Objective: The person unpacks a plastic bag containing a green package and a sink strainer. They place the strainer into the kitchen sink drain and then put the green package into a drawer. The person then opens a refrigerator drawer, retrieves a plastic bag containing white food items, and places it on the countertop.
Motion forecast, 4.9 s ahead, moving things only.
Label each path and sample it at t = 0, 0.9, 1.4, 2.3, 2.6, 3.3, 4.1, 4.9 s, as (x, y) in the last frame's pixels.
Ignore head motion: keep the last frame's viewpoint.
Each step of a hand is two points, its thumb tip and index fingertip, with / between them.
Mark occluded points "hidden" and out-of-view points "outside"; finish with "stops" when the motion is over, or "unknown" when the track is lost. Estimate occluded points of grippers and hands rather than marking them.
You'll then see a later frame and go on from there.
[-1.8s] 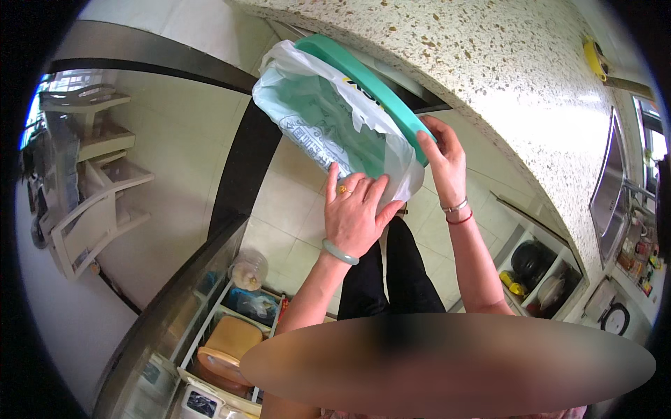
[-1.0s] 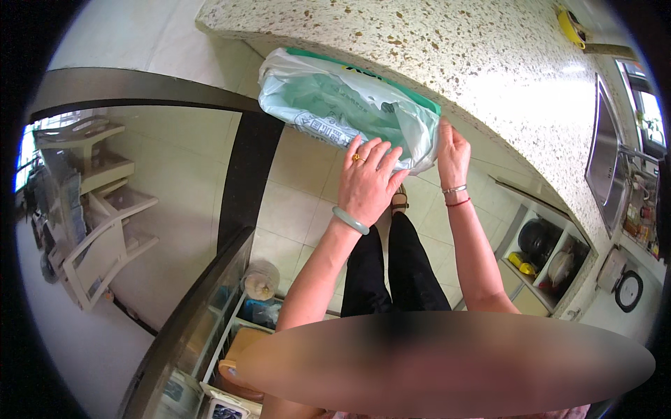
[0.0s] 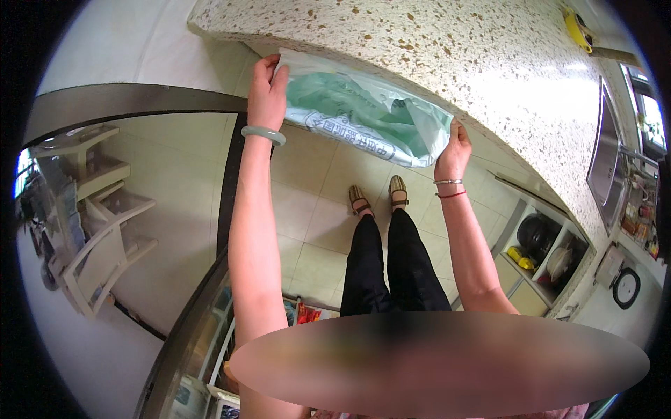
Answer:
deep freezer drawer with divider: hidden hidden (137, 85) (137, 85) (137, 85) (137, 85) (152, 72) (143, 86)
left hand: (285, 65)/(279, 56) (268, 257)/(286, 216) (152, 275)/(152, 245) (88, 177)/(92, 161) (85, 144)/(91, 130) (116, 94)/(124, 86) (142, 70)/(144, 81) (133, 101)/(131, 109)
right hand: (454, 121)/(443, 121) (379, 179)/(335, 181) (157, 197)/(156, 204) (101, 119)/(98, 131) (98, 99)/(95, 109) (143, 79)/(144, 83) (163, 70)/(161, 76) (153, 101)/(153, 99)

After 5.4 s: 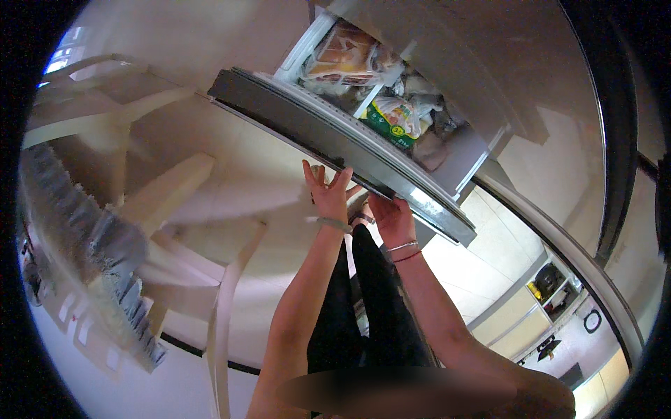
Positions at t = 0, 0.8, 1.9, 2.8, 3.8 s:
deep freezer drawer with divider: (362, 120) (353, 117) (324, 114) stops
left hand: (348, 170)/(305, 163) (350, 171)/(309, 161) (351, 143)/(335, 116) (353, 147)/(345, 121) (358, 145)/(352, 121)
right hand: (396, 195)/(386, 188) (409, 114)/(396, 112) (363, 62)/(353, 67) (359, 62)/(354, 65) (390, 46)/(413, 53)

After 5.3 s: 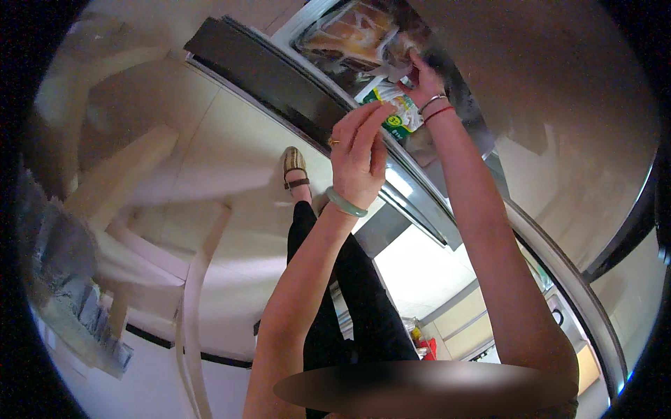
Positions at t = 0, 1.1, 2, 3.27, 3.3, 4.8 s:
deep freezer drawer with divider: (346, 94) (395, 120) (381, 122) (373, 128) (373, 128) (386, 128)
left hand: (376, 134)/(387, 108) (371, 170)/(361, 154) (318, 145)/(309, 153) (320, 140)/(312, 153) (321, 141)/(312, 153) (378, 174)/(376, 181)
right hand: (415, 51)/(409, 55) (454, 178)/(437, 166) (391, 190)/(369, 184) (391, 193)/(370, 190) (391, 193)/(370, 190) (414, 154)/(421, 148)

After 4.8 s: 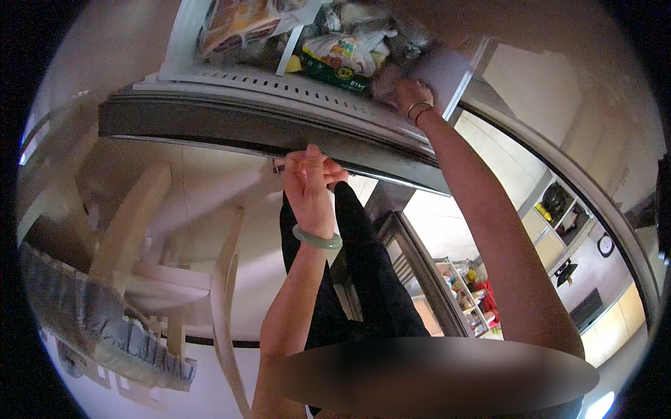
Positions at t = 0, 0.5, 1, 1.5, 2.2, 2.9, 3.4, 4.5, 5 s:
small clear bag of pink meat: (388, 84) (387, 88) (390, 86) (402, 87) (397, 94) (396, 79) (402, 82) (387, 85) (388, 83)
left hand: (311, 150)/(318, 157) (311, 152)/(317, 160) (311, 150)/(316, 157) (319, 148)/(323, 154) (313, 152)/(316, 158) (375, 124)/(371, 96) (386, 91)/(380, 74) (418, 132)/(412, 109) (413, 142)/(410, 121)
right hand: (390, 99)/(398, 89) (396, 82)/(399, 79) (399, 79)/(402, 82) (410, 68)/(412, 63) (420, 93)/(408, 84) (428, 87)/(424, 69) (435, 80)/(432, 68) (391, 91)/(402, 85) (387, 92)/(387, 86)

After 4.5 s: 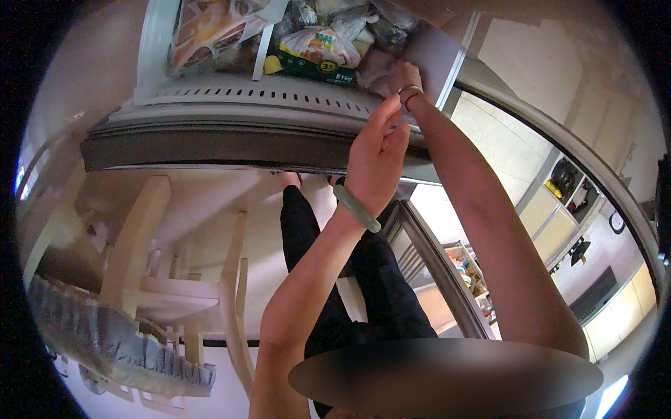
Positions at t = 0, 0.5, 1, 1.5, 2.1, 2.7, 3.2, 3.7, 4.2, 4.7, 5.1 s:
deep freezer drawer with divider: (291, 97) (291, 97) (291, 97) (290, 97) (280, 97) (271, 58) (272, 47) (273, 46) (273, 44) (314, 104) (314, 104)
left hand: (407, 125)/(399, 100) (402, 137)/(398, 113) (264, 183)/(248, 165) (236, 171)/(224, 159) (238, 165)/(220, 155) (234, 86)/(207, 97) (242, 65)/(215, 71) (238, 46)/(216, 45) (207, 53)/(218, 44) unknown
right hand: (382, 79)/(393, 71) (376, 81)/(376, 75) (350, 173)/(318, 180) (344, 153)/(318, 152) (346, 144)/(323, 139) (346, 99)/(321, 94) (353, 76)/(326, 74) (343, 54)/(315, 51) (342, 49)/(316, 53) (592, 254)/(499, 211) (580, 119)/(504, 140)

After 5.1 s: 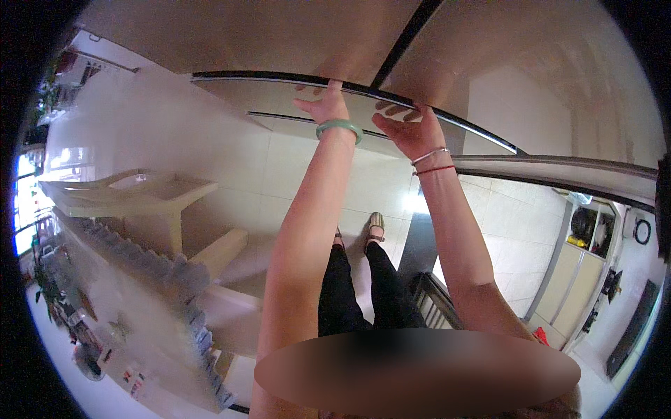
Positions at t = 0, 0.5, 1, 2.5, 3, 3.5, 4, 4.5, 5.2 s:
shallow freezer drawer with gray front: (369, 94) (370, 102) (342, 161) (347, 167) (347, 167) (347, 167) (347, 167) (355, 169) (349, 172)
plastic bag of white food: hidden hidden (369, 141) (378, 152) (378, 146) (418, 153) (379, 258) (320, 254) (328, 267)
left hand: (337, 77)/(294, 98) (347, 96)/(301, 97) (321, 200)/(286, 186) (357, 136)/(358, 130) (358, 129)/(344, 124) (381, 154)/(372, 133) (322, 222)/(370, 212) (272, 229)/(309, 215) (280, 231)/(322, 222)
right hand: (413, 97)/(399, 108) (415, 117)/(403, 114) (397, 214)/(380, 208) (371, 147)/(379, 139) (393, 145)/(397, 138) (464, 167)/(464, 152) (407, 281)/(417, 265) (381, 219)/(362, 214) (378, 224)/(357, 229)

